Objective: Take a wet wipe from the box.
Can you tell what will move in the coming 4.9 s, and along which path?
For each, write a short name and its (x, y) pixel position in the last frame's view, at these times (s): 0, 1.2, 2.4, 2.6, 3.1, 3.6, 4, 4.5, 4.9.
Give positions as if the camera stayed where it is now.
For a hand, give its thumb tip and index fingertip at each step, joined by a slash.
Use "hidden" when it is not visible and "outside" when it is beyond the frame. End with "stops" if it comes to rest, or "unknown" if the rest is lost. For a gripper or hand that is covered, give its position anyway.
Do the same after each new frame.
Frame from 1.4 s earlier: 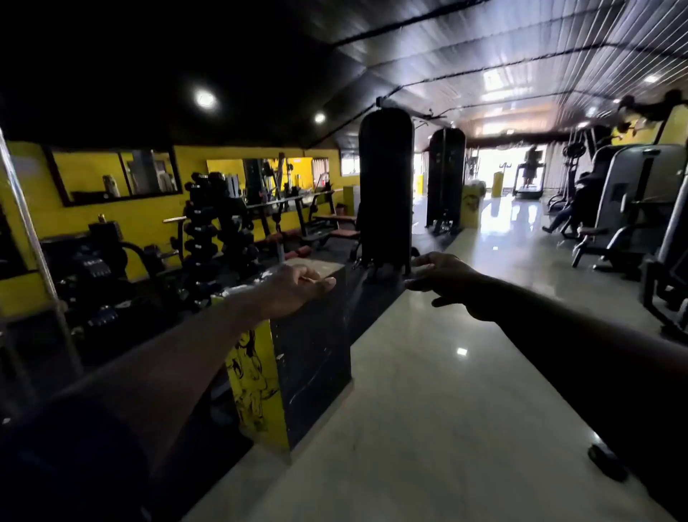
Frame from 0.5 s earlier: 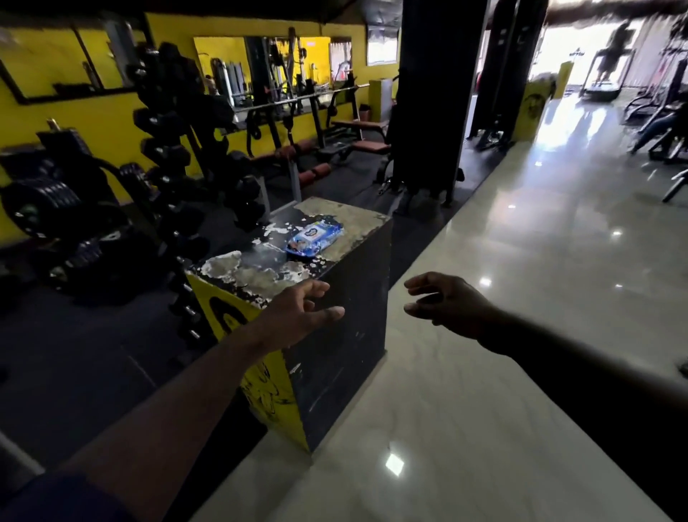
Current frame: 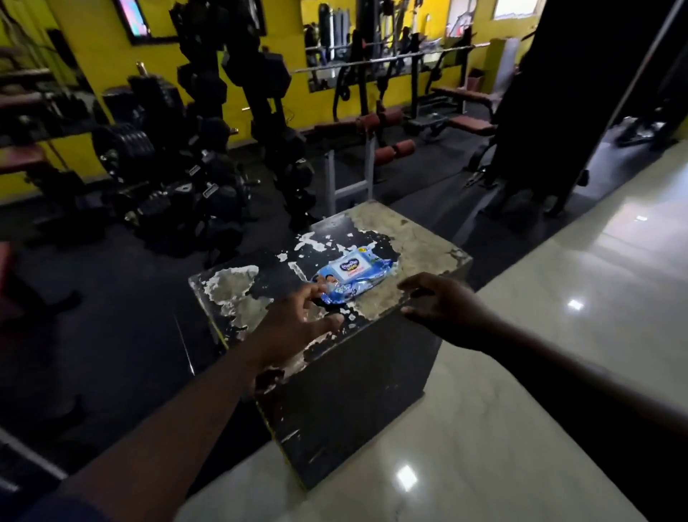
blue wet wipe pack: (353, 274) (351, 269) (354, 265) (356, 264) (355, 265) (363, 262) (364, 257) (366, 258) (369, 248)
white wet wipe: hidden hidden hidden hidden hidden (344, 234) (352, 227) (356, 227) (360, 233)
left hand: (345, 321)/(329, 289) (356, 282)/(328, 259) (354, 281)/(327, 257) (354, 277)/(327, 256) (356, 274)/(328, 255) (354, 277)/(327, 249) (356, 268)/(310, 240) (365, 271)/(355, 257) (363, 247)/(363, 245)
right hand: (404, 314)/(401, 291) (358, 271)/(348, 266) (356, 262)/(362, 254) (356, 260)/(350, 255) (355, 269)/(344, 264) (347, 222)/(346, 223) (359, 224)/(353, 221) (369, 230)/(354, 231) (372, 237)/(361, 232)

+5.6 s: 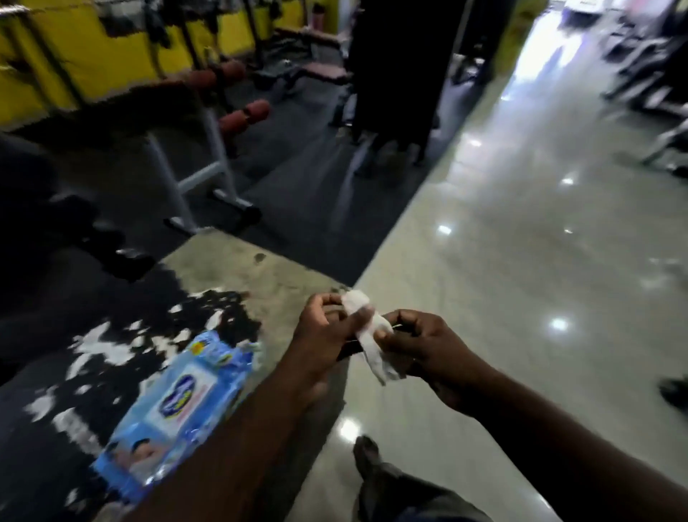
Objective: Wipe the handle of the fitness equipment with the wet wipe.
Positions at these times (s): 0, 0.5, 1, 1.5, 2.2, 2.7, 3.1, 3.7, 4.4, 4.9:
white wet wipe: (371, 335) (639, 367) outside outside outside outside outside outside outside hidden
left hand: (370, 313)/(349, 302) (650, 367)/(641, 325) outside outside outside outside outside outside outside outside
right hand: (375, 334)/(374, 337) (666, 366)/(676, 358) outside outside outside outside outside outside outside unknown

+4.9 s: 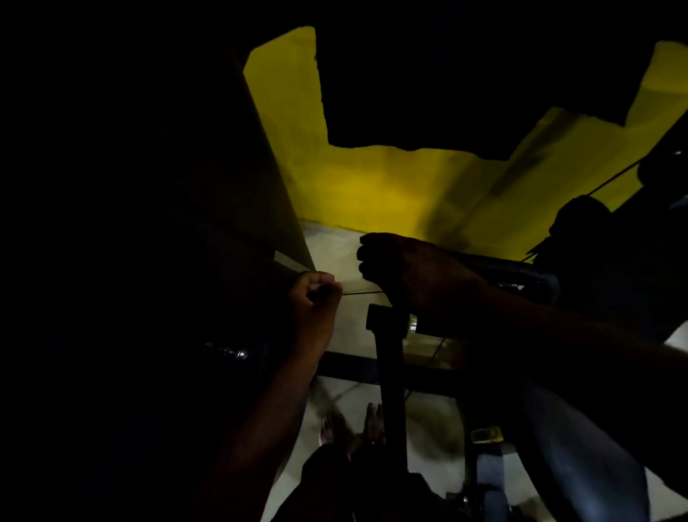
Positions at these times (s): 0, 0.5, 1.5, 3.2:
left hand: (334, 286)/(332, 282) (339, 267)/(341, 263) (376, 247)/(388, 242) (420, 206)/(418, 225)

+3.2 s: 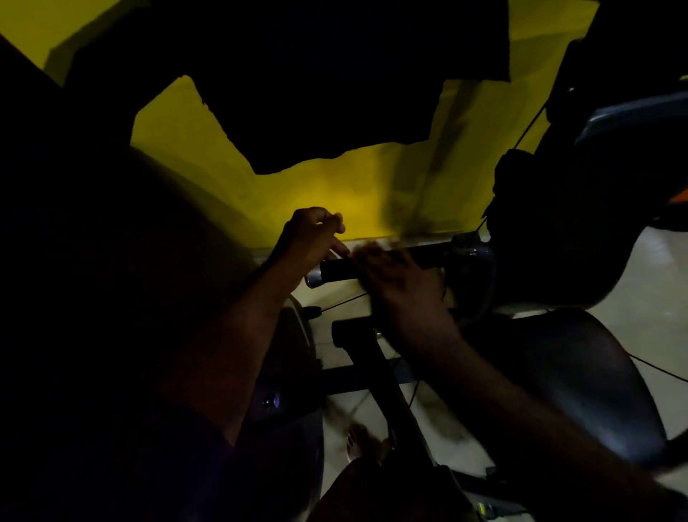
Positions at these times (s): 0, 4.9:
left hand: (340, 216)/(344, 235) (398, 253)/(350, 269)
right hand: (382, 297)/(357, 261) (469, 260)/(465, 233)

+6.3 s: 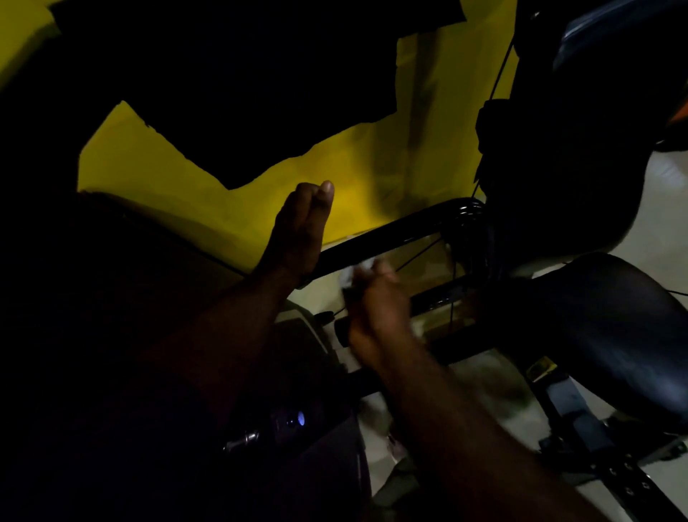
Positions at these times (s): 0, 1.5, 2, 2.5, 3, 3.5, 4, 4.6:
white wet wipe: (356, 273) (454, 193) (498, 273) (389, 308) (387, 308) (412, 302) (468, 271) (520, 217)
left hand: (328, 189)/(327, 210) (382, 253)/(338, 258) (398, 262)/(386, 218) (412, 247)/(414, 196) (407, 248)/(410, 197) (411, 246)/(413, 191) (411, 245)/(417, 192) (410, 247)/(411, 196)
right hand: (350, 272)/(348, 263) (472, 222)/(461, 193) (476, 284)/(482, 295) (395, 321)/(395, 307) (396, 334)/(391, 308) (428, 317)/(413, 293) (471, 290)/(469, 274) (530, 231)/(524, 216)

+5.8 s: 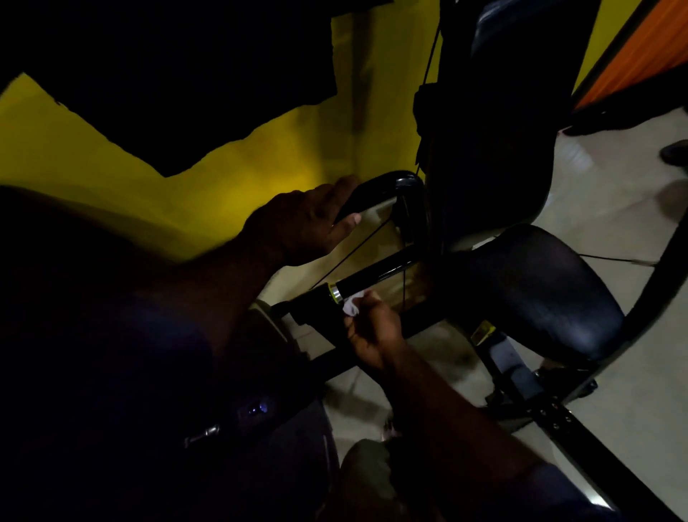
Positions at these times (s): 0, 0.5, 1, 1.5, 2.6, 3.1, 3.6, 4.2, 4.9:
white wet wipe: (353, 305) (342, 308) (402, 276) (381, 280) hidden (393, 205) (395, 189) (440, 167) (426, 259)
right hand: (355, 308)/(359, 307) (350, 307)/(340, 286) (402, 278)/(405, 266) (387, 290)/(392, 273) (374, 275)/(375, 265) (414, 234)/(406, 212) (412, 212)/(395, 197) (449, 179)/(450, 169) (417, 250)/(410, 253)

